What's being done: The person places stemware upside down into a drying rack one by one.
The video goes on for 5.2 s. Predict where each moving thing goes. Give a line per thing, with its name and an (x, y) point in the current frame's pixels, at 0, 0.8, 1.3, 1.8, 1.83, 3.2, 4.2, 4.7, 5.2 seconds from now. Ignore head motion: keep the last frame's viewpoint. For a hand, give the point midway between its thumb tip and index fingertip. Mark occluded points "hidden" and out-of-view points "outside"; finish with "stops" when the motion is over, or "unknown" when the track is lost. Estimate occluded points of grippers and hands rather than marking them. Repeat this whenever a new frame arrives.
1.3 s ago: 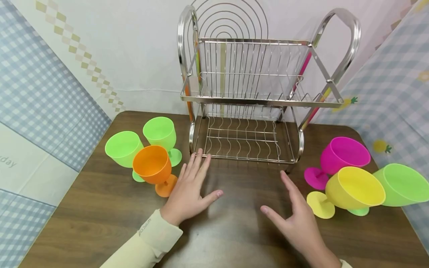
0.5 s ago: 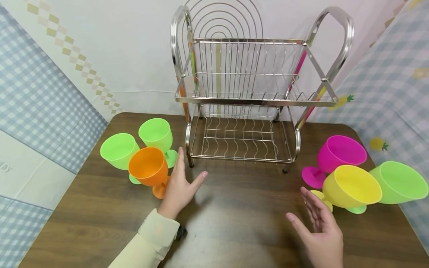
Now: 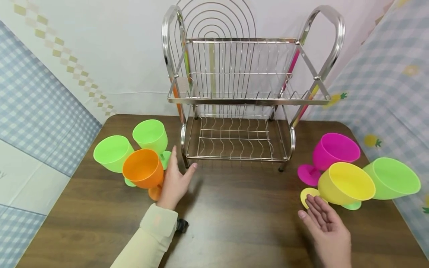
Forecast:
yellow plastic goblet: (339, 187) (340, 187) (341, 186) (328, 187) (327, 187) (287, 185) (265, 202) (260, 191) (257, 174)
left hand: (187, 154) (190, 146) (190, 149) (189, 149) (189, 149) (222, 163) (250, 192) (247, 187) (239, 174)
right hand: (309, 202) (323, 197) (320, 190) (309, 194) (308, 195) (292, 200) (283, 201) (281, 196) (269, 181)

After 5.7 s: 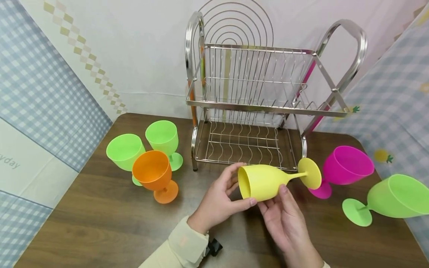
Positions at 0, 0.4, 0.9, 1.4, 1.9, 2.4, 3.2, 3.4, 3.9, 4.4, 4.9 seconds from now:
yellow plastic goblet: (270, 181) (273, 176) (274, 162) (275, 148) (274, 146) (276, 146) stops
green plastic goblet: (389, 199) (389, 199) (389, 199) (389, 199) (389, 199) (389, 199) (389, 199) (389, 199) (392, 198) (396, 200) (400, 204)
left hand: (252, 180) (249, 177) (216, 153) (198, 145) (199, 149) (200, 149) (201, 149) (201, 149) (201, 149) (200, 150) (197, 142)
right hand: (278, 179) (278, 173) (279, 160) (277, 145) (278, 143) (283, 145) (334, 204) (355, 212) (366, 200) (367, 200) (383, 206)

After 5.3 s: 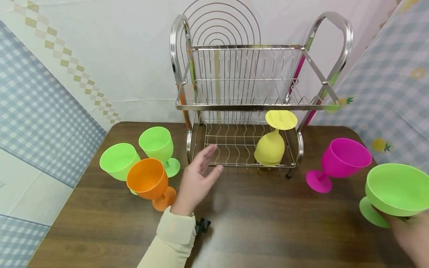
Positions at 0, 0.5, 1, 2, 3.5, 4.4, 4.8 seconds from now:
green plastic goblet: (392, 196) (330, 198) (281, 197) (271, 185) (276, 182) (263, 176) (257, 172)
left hand: (220, 155) (248, 174) (261, 188) (256, 186) (256, 184) (210, 150) (194, 146)
right hand: (377, 200) (342, 205) (300, 199) (296, 196) (286, 176) (267, 173) (259, 171)

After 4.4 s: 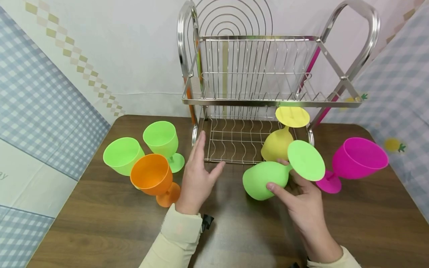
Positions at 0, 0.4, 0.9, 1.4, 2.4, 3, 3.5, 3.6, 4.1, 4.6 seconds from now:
green plastic goblet: (273, 176) (268, 174) (258, 164) (255, 155) (251, 139) (250, 136) (249, 139) (249, 139) (253, 139) (254, 139)
left hand: (216, 147) (200, 143) (197, 146) stops
right hand: (275, 173) (268, 171) (256, 160) (253, 151) (252, 132) (251, 129) (250, 134) (251, 134) (255, 133) (256, 134)

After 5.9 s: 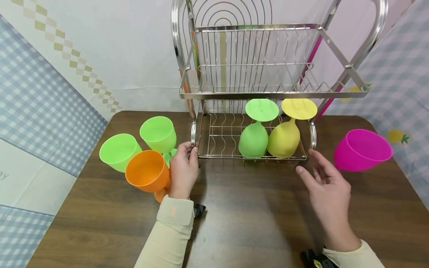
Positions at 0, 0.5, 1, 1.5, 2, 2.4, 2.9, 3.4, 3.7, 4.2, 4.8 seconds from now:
magenta plastic goblet: (355, 155) (355, 155) (355, 155) (354, 154) (354, 156) (351, 161) (337, 160) (307, 172) (288, 180) (280, 181) (282, 175)
left hand: (198, 146) (198, 146) (198, 146) (199, 146) (198, 144) (196, 140) (201, 139) (242, 162) (259, 175) (264, 181) (262, 178)
right hand: (306, 158) (342, 171) (358, 175) (356, 155) (355, 156) (354, 156) (338, 157) (302, 170) (287, 183) (276, 184) (296, 178)

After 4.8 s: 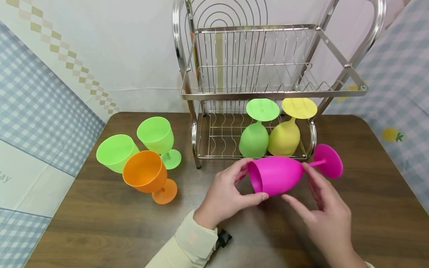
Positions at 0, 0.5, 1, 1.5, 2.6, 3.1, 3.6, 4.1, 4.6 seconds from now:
magenta plastic goblet: (285, 173) (291, 177) (292, 179) (295, 175) (265, 163) (245, 151) (231, 145) (228, 138) (226, 134)
left hand: (265, 178) (271, 182) (271, 182) (258, 166) (195, 140) stops
right hand: (298, 177) (309, 179) (304, 173) (302, 168) (261, 162) (241, 147) (228, 139) (227, 132) (225, 127)

